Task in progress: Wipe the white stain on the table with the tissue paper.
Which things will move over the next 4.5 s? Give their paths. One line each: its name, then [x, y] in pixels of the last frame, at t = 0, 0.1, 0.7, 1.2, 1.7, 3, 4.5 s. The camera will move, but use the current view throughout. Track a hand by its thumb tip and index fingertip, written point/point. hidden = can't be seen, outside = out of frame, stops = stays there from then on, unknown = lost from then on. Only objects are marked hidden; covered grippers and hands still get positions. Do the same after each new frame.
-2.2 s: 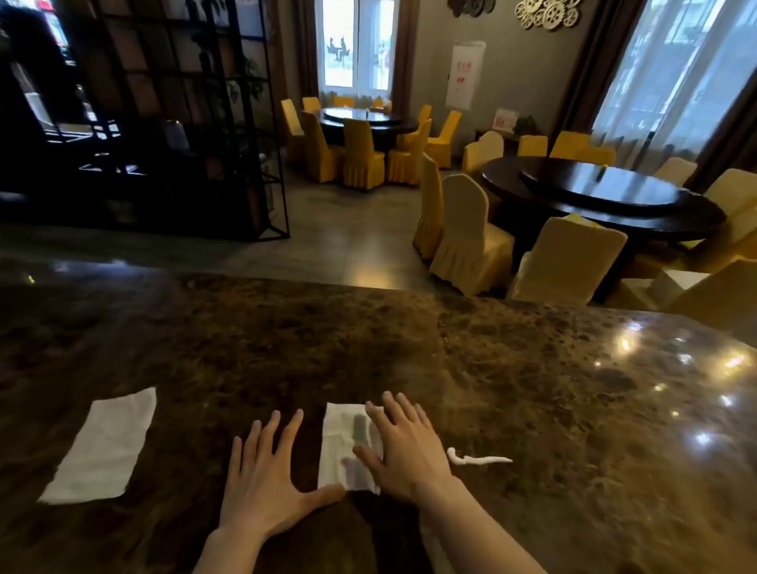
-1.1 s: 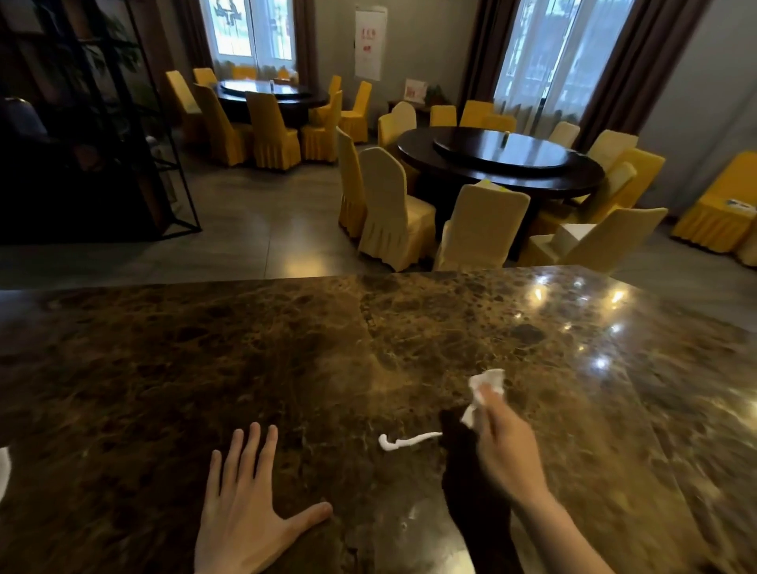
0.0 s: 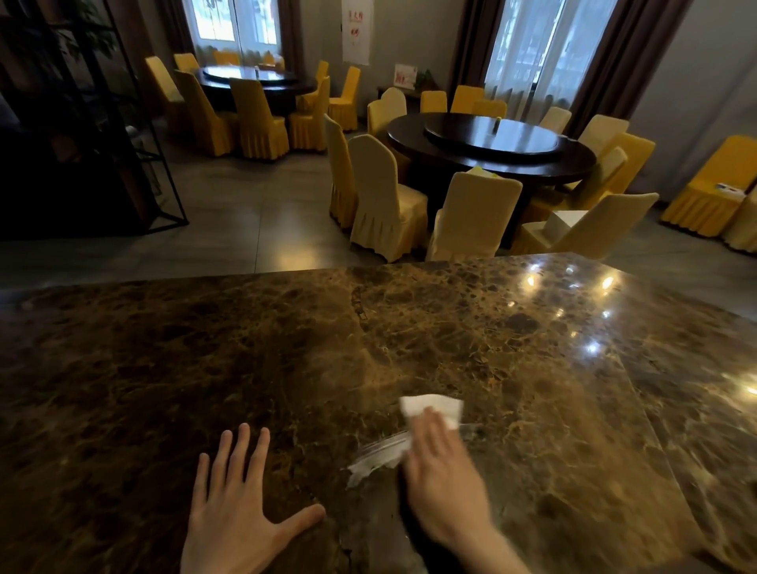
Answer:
white tissue paper: [431, 413] [491, 408] [414, 472] [465, 415] [408, 420] [466, 425] [401, 435]
right hand: [408, 447]/[414, 412] [460, 426]/[475, 398] [443, 440]/[436, 433] [463, 419]/[470, 414] [395, 460]/[390, 446] [466, 459]/[458, 456] [417, 444]/[405, 435]

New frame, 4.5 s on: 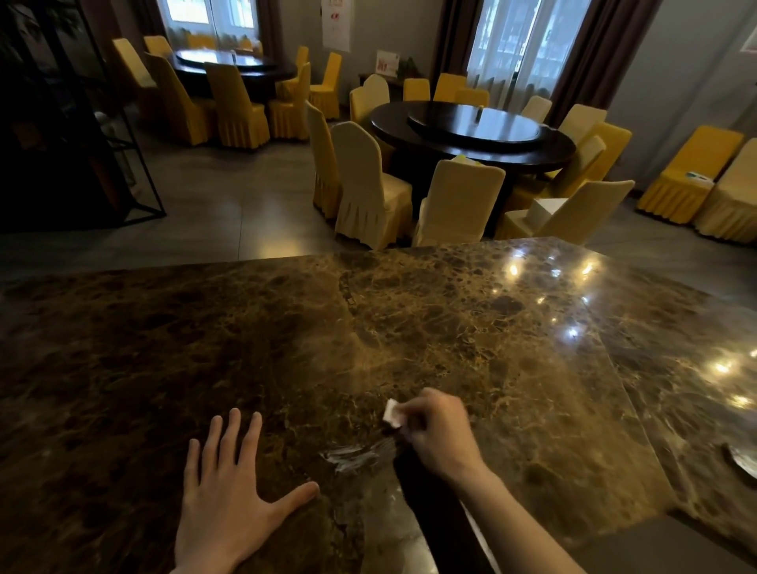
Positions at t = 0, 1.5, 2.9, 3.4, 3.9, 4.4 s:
white tissue paper: [393, 414] [477, 390] [369, 451] [359, 434] [408, 417] [480, 398]
left hand: [316, 481]/[251, 405] [317, 481]/[254, 404] [318, 508]/[250, 412] stops
right hand: [409, 422]/[397, 414] [485, 405]/[478, 409] [380, 452]/[379, 468] [366, 440]/[365, 454] [412, 427]/[409, 436] [490, 414]/[482, 409]

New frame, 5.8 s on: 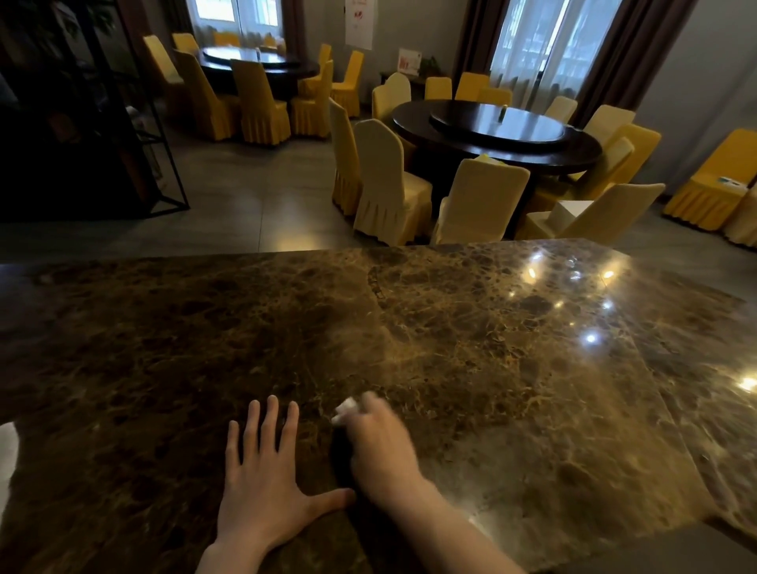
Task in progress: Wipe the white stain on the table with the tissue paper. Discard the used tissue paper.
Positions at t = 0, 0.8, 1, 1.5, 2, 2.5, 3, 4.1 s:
white tissue paper: [345, 411] [496, 396] [516, 388] [479, 388] [367, 426] [384, 466] [407, 522] hidden
left hand: [356, 489]/[289, 396] [360, 489]/[289, 395] [360, 488]/[289, 394] [358, 488]/[289, 395] [355, 488]/[289, 397] [355, 489]/[288, 398] [377, 521]/[296, 435] [375, 550]/[285, 475]
right hand: [351, 431]/[342, 412] [502, 413]/[496, 410] [521, 406]/[513, 402] [486, 395]/[480, 400] [365, 453]/[357, 446] [406, 434]/[391, 431] [406, 510]/[407, 500] [487, 564]/outside

